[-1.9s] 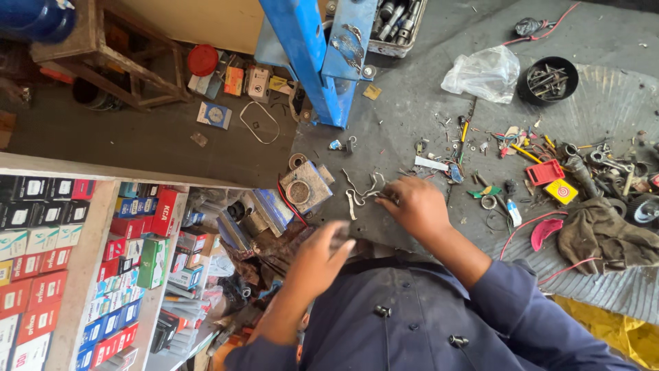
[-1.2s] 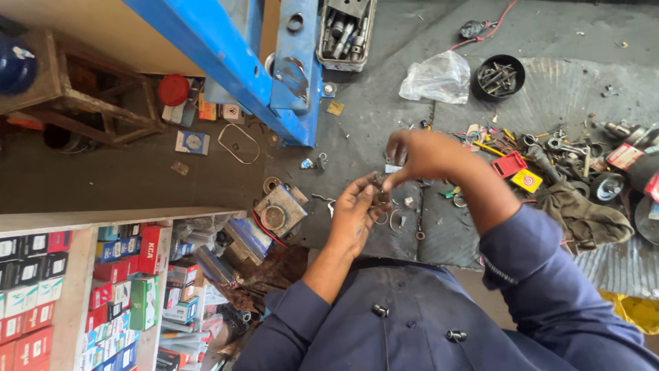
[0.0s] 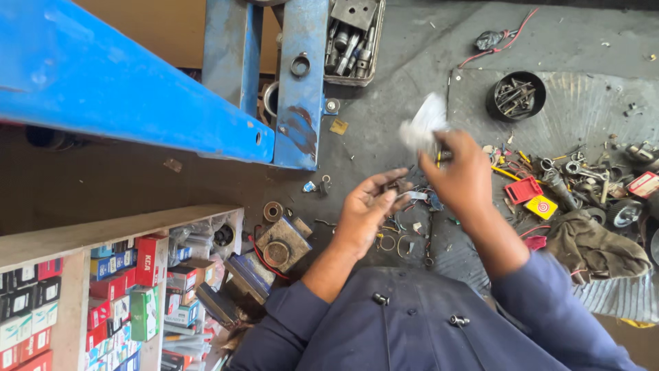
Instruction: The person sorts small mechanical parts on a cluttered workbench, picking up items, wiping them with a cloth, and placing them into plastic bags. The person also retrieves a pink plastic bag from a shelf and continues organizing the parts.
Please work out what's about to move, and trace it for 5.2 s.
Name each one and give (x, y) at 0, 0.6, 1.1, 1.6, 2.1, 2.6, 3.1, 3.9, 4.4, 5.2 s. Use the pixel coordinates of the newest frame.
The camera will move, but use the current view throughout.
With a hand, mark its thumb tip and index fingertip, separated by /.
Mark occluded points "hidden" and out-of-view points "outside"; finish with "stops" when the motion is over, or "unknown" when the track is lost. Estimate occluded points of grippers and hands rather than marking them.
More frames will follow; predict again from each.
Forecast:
clear plastic bag: (424, 124) (449, 215) (431, 240) (410, 249) (406, 247) (424, 253) (434, 271) (435, 276) (437, 281) (468, 281)
brown patterned cloth: (276, 300) (276, 300) (276, 300) (276, 300) (276, 300) (274, 287) (285, 316) stops
small metal rings: (393, 188) (420, 223) hidden hidden hidden hidden hidden hidden hidden hidden
left hand: (393, 194)/(399, 176) (432, 225)/(433, 203) (418, 265)/(417, 251) (399, 272)/(398, 262) (351, 288)/(354, 278) (244, 305)/(233, 294) (419, 302)/(401, 282) (430, 296)/(440, 286) (352, 245)/(346, 230) (395, 248)/(395, 230)
right hand: (424, 153)/(436, 136) (440, 253)/(446, 239) (429, 261)/(426, 267) (419, 268)/(418, 271) (430, 266)/(423, 260) (449, 257)/(444, 253) (451, 283)/(446, 272) (446, 296)/(457, 271) (462, 294)/(470, 277) (492, 299)/(501, 287)

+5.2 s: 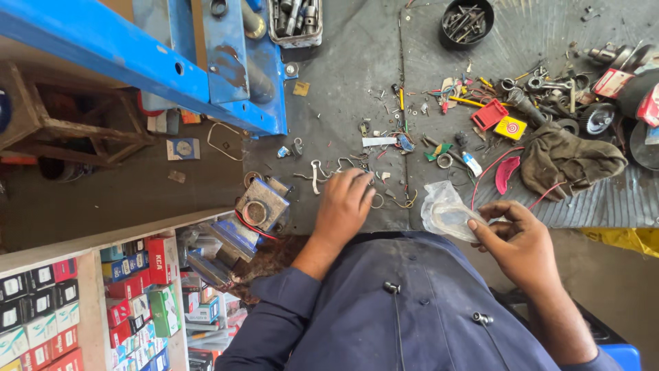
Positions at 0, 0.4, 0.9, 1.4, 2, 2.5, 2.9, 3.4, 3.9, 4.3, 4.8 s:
clear plastic bag: (448, 212) (450, 209) (446, 211) (448, 215) (451, 215) (449, 212) (459, 205) (475, 200) (480, 201) (480, 199) (468, 204)
bunch of small metal parts and scraps: (379, 147) (379, 147) (379, 147) (379, 147) (379, 147) (379, 147) (379, 147) (391, 147) (393, 154) (383, 163) (380, 165)
left hand: (372, 192)/(369, 175) (367, 184)/(367, 164) (361, 183)/(358, 177) (365, 186)/(365, 177) (370, 182)/(368, 177) (395, 75)/(389, 54) (381, 102)/(377, 76) (394, 139)/(395, 121) (407, 140)/(402, 109) (400, 213)/(401, 192) (356, 174)/(310, 156)
right hand: (474, 225)/(483, 213) (477, 222)/(484, 211) (475, 223)/(482, 210) (477, 227)/(483, 215) (480, 228)/(484, 217) (473, 222)/(476, 212) (494, 209)/(494, 201) (509, 203)/(509, 194) (514, 202)/(512, 193) (514, 199)/(511, 191) (499, 202)/(497, 193)

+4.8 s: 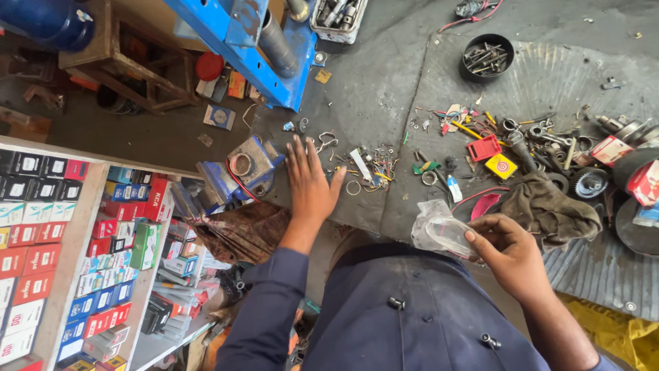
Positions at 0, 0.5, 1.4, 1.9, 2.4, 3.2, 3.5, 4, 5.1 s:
clear plastic bag: (441, 230) (436, 228) (432, 239) (433, 248) (429, 245) (433, 241) (438, 236) (431, 218) (410, 182)
bunch of small metal parts and scraps: (371, 168) (379, 166) (369, 178) (380, 188) (370, 184) (380, 193) (382, 189) (390, 188) (386, 173)
left hand: (346, 169)/(310, 139) (388, 183)/(371, 128) (365, 212)/(357, 150) (391, 202)/(401, 183) (374, 194)/(382, 175) (383, 209)/(382, 197) (386, 206)/(379, 197) (393, 201)/(384, 192) (392, 149)/(402, 129)
right hand: (470, 236)/(472, 229) (464, 237)/(467, 232) (457, 262)/(466, 259) (458, 274)/(463, 271) (445, 271)/(459, 262) (453, 260)/(461, 253) (459, 256)/(465, 248) (451, 234)/(456, 224) (504, 352)/(522, 342)

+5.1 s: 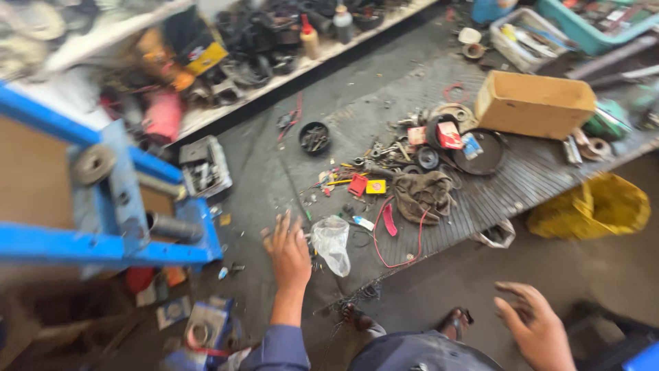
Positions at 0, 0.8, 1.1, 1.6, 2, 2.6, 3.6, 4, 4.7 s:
left hand: (301, 232)/(298, 214) (369, 164)/(347, 149) outside outside outside outside outside outside outside
right hand: (500, 306)/(503, 288) outside outside outside outside outside outside outside outside

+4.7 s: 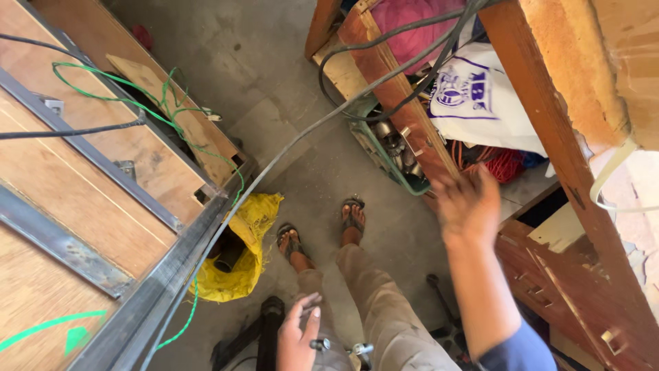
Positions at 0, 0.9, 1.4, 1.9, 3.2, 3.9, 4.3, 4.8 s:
large pink plastic bag: (412, 31) (412, 31) (412, 31) (414, 263) outside outside outside outside
small pink plastic bag: hidden hidden hidden hidden hidden outside (559, 254) (559, 254)
left hand: (318, 310)/(316, 295) (346, 323)/(345, 305) (351, 339)/(349, 319) (351, 276)/(357, 257) outside (332, 359)/(310, 334) (547, 245)/(490, 207) outside
right hand: (473, 177)/(467, 169) (436, 40)/(442, 31) (458, 46)/(462, 40) (424, 356)/(422, 322) outside outside/(631, 338) outside outside/(440, 369)

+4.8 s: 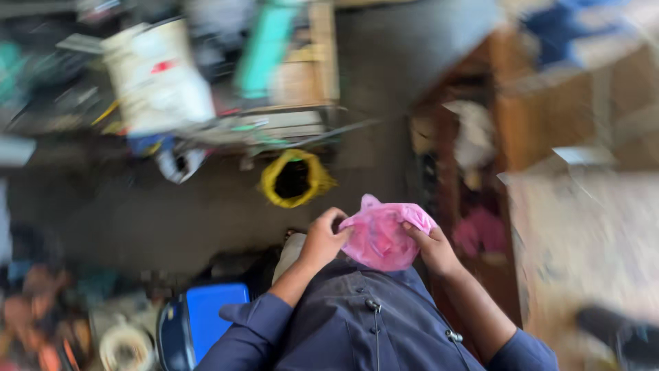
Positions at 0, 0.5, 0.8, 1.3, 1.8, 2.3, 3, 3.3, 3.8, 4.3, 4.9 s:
large pink plastic bag: (383, 235) (205, 229) (104, 229) outside outside outside outside outside outside outside outside
left hand: (351, 229)/(346, 223) (176, 252)/(178, 248) (71, 257)/(74, 247) outside outside outside outside outside outside outside outside
right hand: (406, 225)/(398, 217) (222, 210)/(228, 206) (113, 212)/(133, 211) outside/(15, 187) outside outside outside outside outside outside outside

